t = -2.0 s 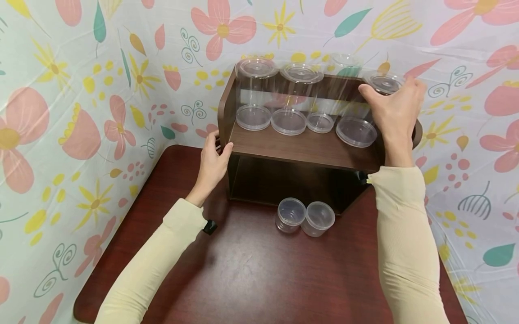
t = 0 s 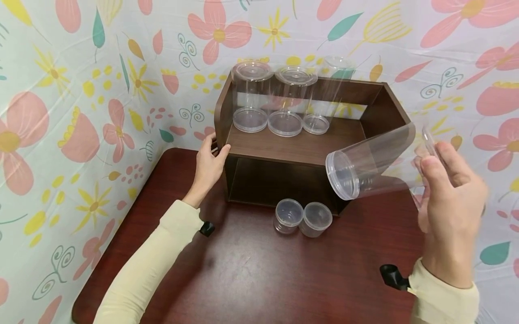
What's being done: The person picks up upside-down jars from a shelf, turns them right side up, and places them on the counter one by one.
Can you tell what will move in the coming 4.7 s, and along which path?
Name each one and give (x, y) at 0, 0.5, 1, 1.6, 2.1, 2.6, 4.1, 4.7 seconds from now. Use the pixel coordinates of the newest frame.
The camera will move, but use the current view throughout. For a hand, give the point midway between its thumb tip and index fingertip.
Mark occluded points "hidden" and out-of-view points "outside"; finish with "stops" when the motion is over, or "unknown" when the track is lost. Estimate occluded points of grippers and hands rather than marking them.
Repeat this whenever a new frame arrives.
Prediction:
wide clear plastic jar with lid: (379, 163) (368, 174) (350, 182) (322, 192) (307, 197) (297, 200) (280, 197) (261, 186)
left hand: (234, 139) (226, 145) (253, 172) (273, 193) (279, 201) (278, 203) (262, 192) (246, 181)
right hand: (438, 149) (426, 164) (400, 173) (367, 183) (351, 189) (339, 193) (363, 185) (395, 164)

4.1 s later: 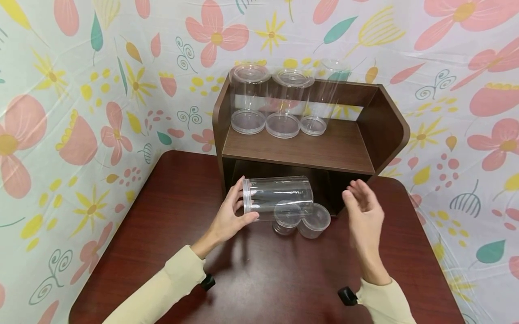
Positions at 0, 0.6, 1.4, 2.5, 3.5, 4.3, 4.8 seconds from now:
wide clear plastic jar with lid: (278, 198) (259, 187) (249, 187) (254, 209) (261, 208) stops
left hand: (260, 193) (245, 182) (244, 178) (260, 194) (272, 198) (274, 202) (276, 201)
right hand: (360, 185) (391, 164) (383, 165) stops

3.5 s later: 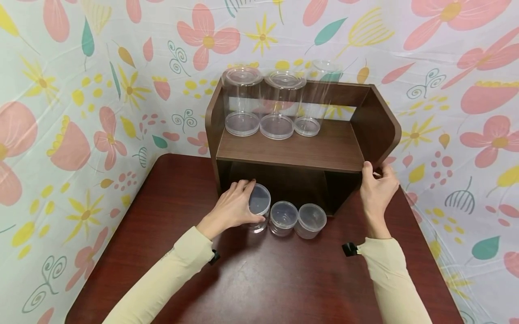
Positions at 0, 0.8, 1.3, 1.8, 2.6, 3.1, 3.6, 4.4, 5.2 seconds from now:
wide clear plastic jar with lid: (242, 101) (242, 101) (242, 101) (242, 101) (242, 101) (242, 101) (243, 101) (242, 104) (239, 115)
left hand: (268, 199) (270, 203) (271, 203) (270, 177) (245, 84) (244, 65) (251, 72) (251, 72) (240, 88)

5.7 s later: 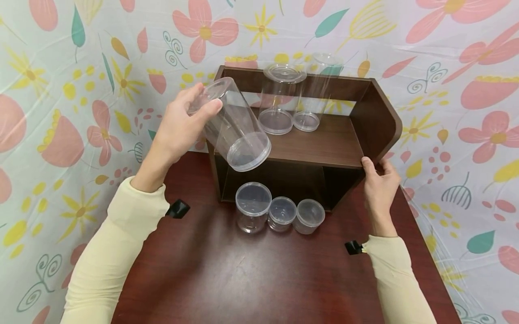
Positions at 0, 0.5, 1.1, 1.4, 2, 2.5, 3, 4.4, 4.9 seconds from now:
wide clear plastic jar with lid: (232, 124) (241, 139) (258, 167) (267, 175) (276, 184) (283, 190) (286, 194) (299, 199) (321, 196)
left hand: (219, 92) (224, 108) (245, 138) (252, 148) (261, 160) (264, 167) (265, 172) (262, 178) (241, 168)
right hand: (373, 158) (373, 158) (373, 159) (374, 162) (375, 180) (342, 199) (318, 211) (330, 205) (358, 197)

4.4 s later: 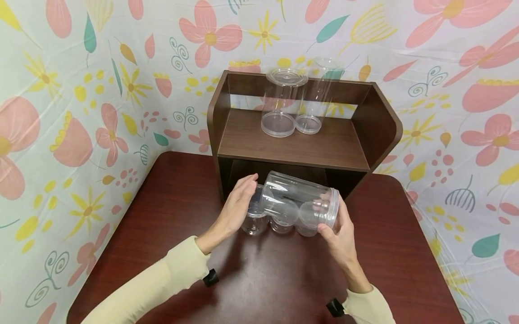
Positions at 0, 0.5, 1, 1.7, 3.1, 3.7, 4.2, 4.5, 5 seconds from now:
wide clear plastic jar with lid: (301, 200) (323, 197) (345, 196) (381, 193) (372, 206) (356, 214) (350, 217) (347, 219) (344, 219)
left hand: (265, 180) (243, 169) (222, 157) (222, 142) (227, 140) stops
right hand: (331, 206) (359, 199) (386, 196) (423, 191) (395, 199) (376, 207) (367, 211) (364, 212) (361, 212)

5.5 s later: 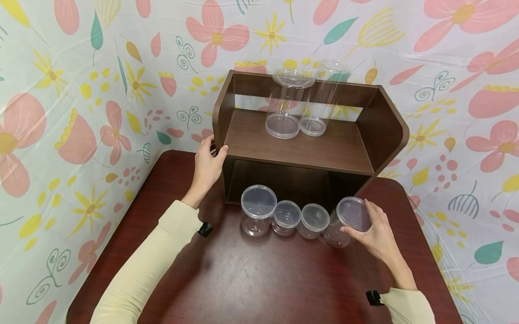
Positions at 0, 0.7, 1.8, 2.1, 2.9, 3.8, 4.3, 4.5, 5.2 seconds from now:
tall narrow clear plastic jar: (324, 97) (324, 97) (324, 97) (324, 97) (323, 98) (323, 98) (329, 100) (337, 101) (363, 118)
right hand: (362, 216) (385, 191) (377, 96) (365, 83) (341, 61) (338, 62) (348, 65) (358, 66) (398, 84)

